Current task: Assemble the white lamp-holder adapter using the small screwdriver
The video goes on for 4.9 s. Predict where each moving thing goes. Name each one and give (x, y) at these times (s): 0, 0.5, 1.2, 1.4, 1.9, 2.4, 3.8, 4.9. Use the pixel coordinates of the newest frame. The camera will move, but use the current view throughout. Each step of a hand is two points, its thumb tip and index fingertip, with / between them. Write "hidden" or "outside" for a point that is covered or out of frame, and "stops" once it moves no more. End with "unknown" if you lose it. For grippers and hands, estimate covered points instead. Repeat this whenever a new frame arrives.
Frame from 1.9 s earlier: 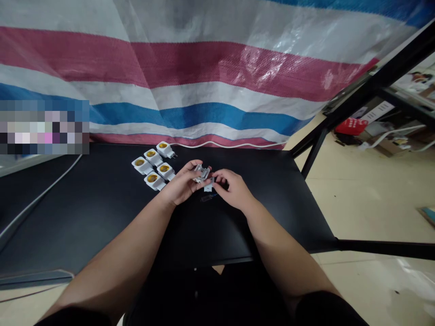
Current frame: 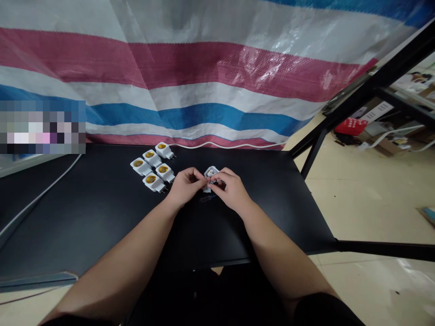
left hand: (214, 181)/(203, 181) (214, 184)/(205, 178) (207, 172)/(202, 167) (211, 178)/(207, 169) (214, 182)/(211, 175) (214, 181)/(208, 175) (207, 178)/(202, 170) (213, 179)/(208, 171)
right hand: (210, 185)/(210, 183) (209, 187)/(212, 187) (220, 182)/(219, 180) (218, 179)/(215, 173) (217, 178)/(214, 179) (217, 179)/(215, 180) (243, 170)/(241, 170) (224, 171)/(224, 172)

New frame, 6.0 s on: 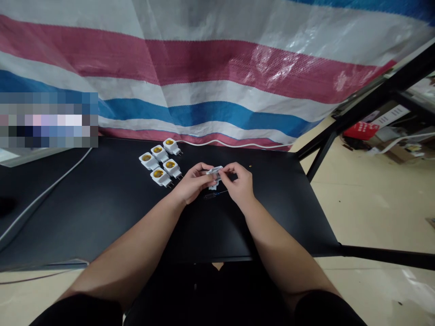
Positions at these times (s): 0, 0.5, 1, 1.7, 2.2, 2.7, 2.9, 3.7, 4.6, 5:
right hand: (222, 171)/(223, 173) (221, 171)/(222, 173) (221, 171)/(222, 172) (221, 170)/(223, 173) (219, 171)/(222, 173) (220, 174)/(222, 177) (220, 176)/(221, 177) (225, 169)/(229, 172) (230, 173)/(233, 175) (226, 175)/(228, 177)

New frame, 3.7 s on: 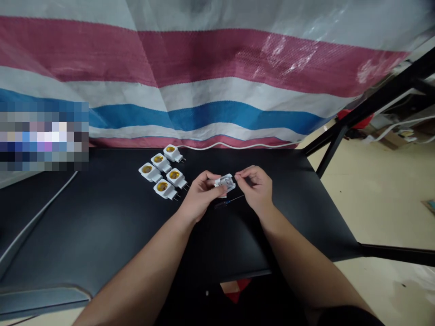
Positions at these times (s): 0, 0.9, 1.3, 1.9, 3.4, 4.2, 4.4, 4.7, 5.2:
white lamp-holder adapter body: (226, 183) (226, 179) (223, 180) (224, 183) (219, 175) (227, 181) stops
metal plug pin with wire: hidden hidden hidden hidden (262, 195) (236, 184) (235, 183) (235, 185) hidden
left hand: (230, 187)/(220, 181) (230, 187)/(221, 180) (226, 182)/(217, 177) (230, 192)/(221, 182) (219, 173)/(217, 169) (228, 182)/(224, 174) (230, 184)/(225, 174) (230, 187)/(225, 175) (231, 190)/(226, 177)
right hand: (237, 176)/(241, 178) (242, 179)/(246, 181) (238, 182)/(241, 185) (232, 183)/(235, 185) (252, 180)/(253, 178) (238, 187)/(236, 180) (238, 181)/(235, 178) stops

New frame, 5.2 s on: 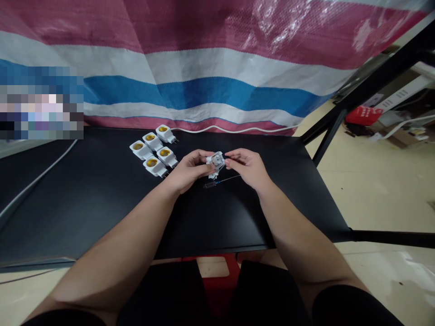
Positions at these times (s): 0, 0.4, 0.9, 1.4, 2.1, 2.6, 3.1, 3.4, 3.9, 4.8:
right hand: (223, 161)/(224, 156) (222, 160)/(225, 156) (222, 159)/(224, 156) (222, 161)/(227, 161) (225, 160)/(232, 160) (228, 155)/(233, 151) (226, 158)/(231, 153) (227, 158)/(232, 153) (224, 161)/(230, 156) (222, 161)/(230, 156)

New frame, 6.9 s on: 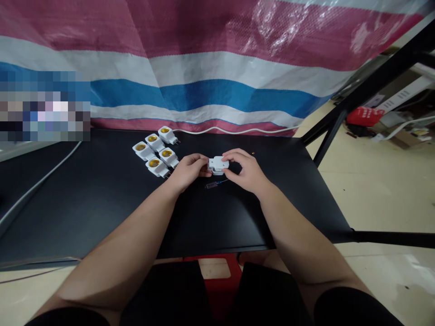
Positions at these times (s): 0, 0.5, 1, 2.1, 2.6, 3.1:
white lamp-holder adapter body: (217, 168) (218, 169) (218, 170) (218, 169) (236, 155) (257, 142)
white adapter back cover: (220, 163) (219, 165) (219, 166) (219, 165) (237, 151) (257, 139)
left hand: (211, 160)/(210, 162) (211, 162)/(211, 164) (212, 163)/(212, 164) (213, 164)/(210, 164) (216, 164)/(212, 162) (215, 169)/(213, 165)
right hand: (226, 170)/(222, 163) (223, 171)/(221, 164) (222, 174)/(225, 162) (219, 176)/(223, 171) (234, 160)/(238, 149) (255, 145)/(256, 139)

